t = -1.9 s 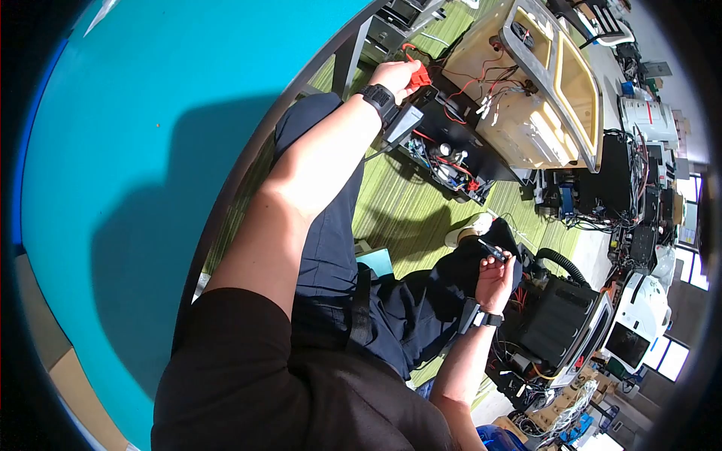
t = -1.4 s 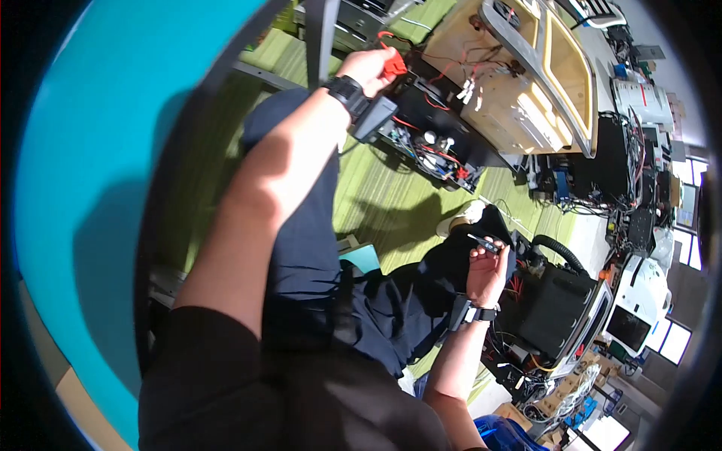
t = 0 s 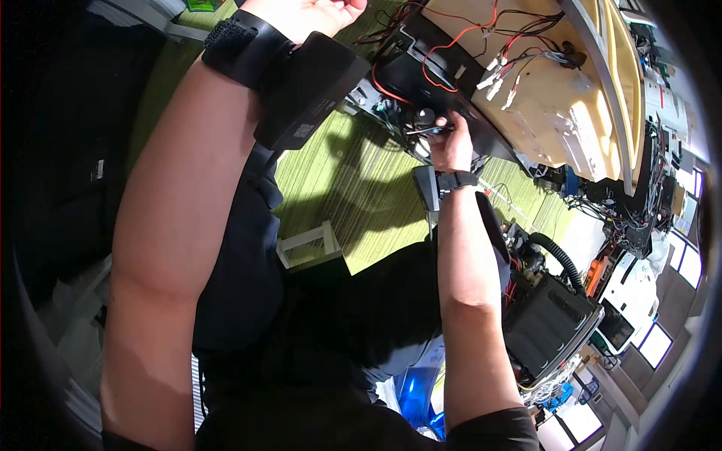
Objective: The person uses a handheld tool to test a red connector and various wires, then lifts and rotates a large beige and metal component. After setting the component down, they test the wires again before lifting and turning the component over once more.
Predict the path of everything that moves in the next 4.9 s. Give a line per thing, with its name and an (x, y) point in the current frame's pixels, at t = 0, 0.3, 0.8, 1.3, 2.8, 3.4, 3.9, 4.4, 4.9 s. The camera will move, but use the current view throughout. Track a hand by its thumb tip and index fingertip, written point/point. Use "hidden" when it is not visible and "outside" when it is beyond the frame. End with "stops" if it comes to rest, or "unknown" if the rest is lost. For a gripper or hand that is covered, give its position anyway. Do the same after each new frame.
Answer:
black voltage tester pen: (430, 131) (395, 116) (399, 103) (398, 102) hidden hidden hidden hidden hidden
left hand: outside outside outside outside (334, 1)/outside outside outside outside outside
right hand: (453, 114)/(449, 115) (413, 98)/(409, 99) (417, 87)/(411, 92) (414, 87)/(406, 93) (384, 83)/(389, 56) (379, 74)/(387, 64) (365, 61)/(381, 63) (364, 56)/(369, 64) (364, 61)/(379, 54)

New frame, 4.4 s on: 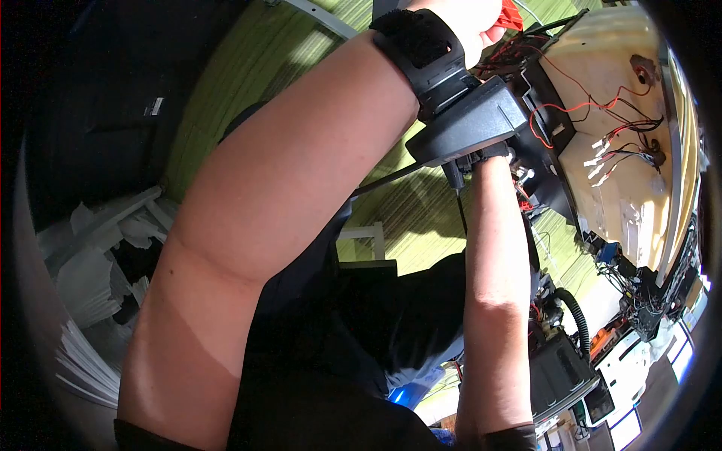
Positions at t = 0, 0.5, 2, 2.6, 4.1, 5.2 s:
red power connector: (510, 16) (510, 16) (540, 57) (484, 139) hidden hidden
black voltage tester pen: hidden hidden (489, 215) (524, 279) (570, 308) (578, 279)
left hand: (483, 19)/outside (484, 18)/outside (528, 72)/(535, 41) (497, 125)/(495, 137) (478, 131)/(469, 143) (501, 152)/(503, 160)
right hand: (477, 84)/(478, 92) (475, 87)/(487, 84) (504, 199)/(531, 180) (534, 270)/(549, 256) (569, 313)/(566, 306) (579, 280)/(576, 277)

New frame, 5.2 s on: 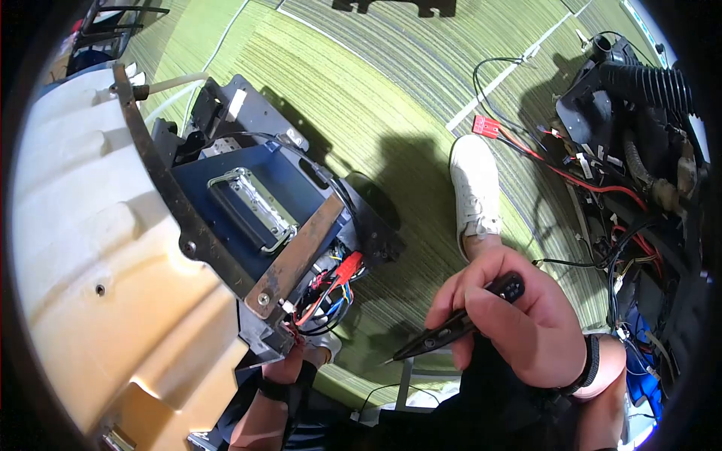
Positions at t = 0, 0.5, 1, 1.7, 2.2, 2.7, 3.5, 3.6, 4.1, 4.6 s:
red power connector: hidden hidden hidden hidden hidden hidden (263, 382) (261, 385) (229, 421) (233, 415)
black voltage tester pen: (455, 322) (452, 320) (323, 213) (269, 179) (290, 153) (248, 187) (374, 332) outside outside outside
folding metal battery handle: (235, 218) (235, 218) (235, 218) (238, 200) (259, 172) (220, 202) hidden hidden hidden hidden
left hand: (273, 327)/(280, 325) (272, 327)/(281, 324) (265, 331)/(273, 326) (261, 335)/(268, 327) (260, 334)/(267, 325) (257, 336)/(265, 326) (243, 373)/(252, 372) (239, 378)/(249, 376) (218, 412)/(223, 420) (223, 408)/(225, 413)
right hand: (480, 292)/(466, 296) (469, 291)/(455, 293) (274, 231)/(320, 222) (245, 199)/(291, 205) (274, 177)/(302, 171) (231, 216)/(260, 205) (269, 308)/(333, 283) outside outside outside

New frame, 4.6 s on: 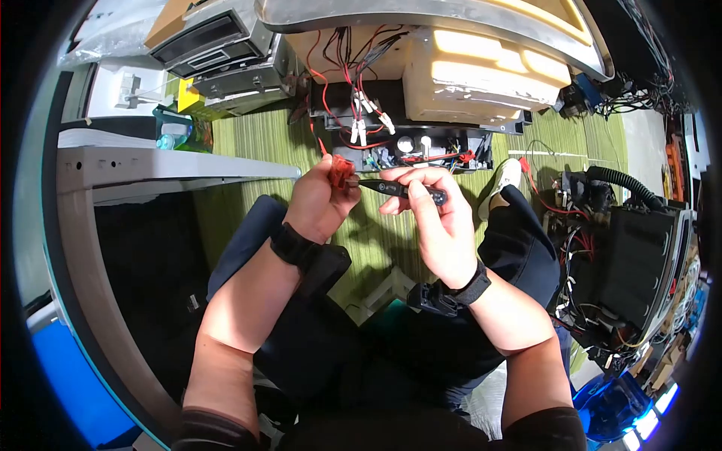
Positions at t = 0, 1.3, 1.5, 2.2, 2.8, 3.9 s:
red power connector: (341, 173) (361, 161) (363, 160) (363, 163) (358, 158) (357, 159)
black voltage tester pen: (399, 189) (416, 187) (418, 187) (414, 190) (411, 186) (408, 189)
left hand: (331, 157)/(342, 161) (340, 143)/(359, 142) (337, 139)/(358, 141) (345, 149)/(361, 144) (334, 138)/(351, 137) (331, 138)/(352, 136)
right hand: (414, 187)/(402, 180) (413, 198)/(416, 178) (416, 199)/(421, 179) (412, 201)/(418, 182) (408, 196)/(412, 178) (406, 198)/(411, 182)

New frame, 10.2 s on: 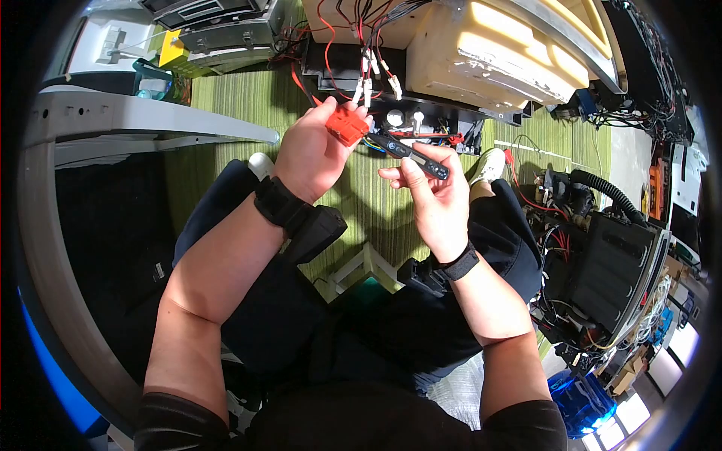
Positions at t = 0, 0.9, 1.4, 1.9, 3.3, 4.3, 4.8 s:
black voltage tester pen: (411, 156) (416, 149) (400, 162) (401, 157) (406, 156) (396, 164) (395, 162)
left hand: (330, 99)/(346, 101) (334, 106)/(356, 107) (333, 101)/(342, 123) (332, 98)/(348, 121) (333, 95)/(349, 122) (332, 94)/(347, 112) (332, 93)/(347, 110)
right hand: (406, 164)/(413, 147) (415, 154)/(423, 141) (393, 173)/(404, 155) (396, 167)/(406, 152) (402, 165)/(413, 151) (391, 174)/(401, 159) (389, 173)/(401, 157)

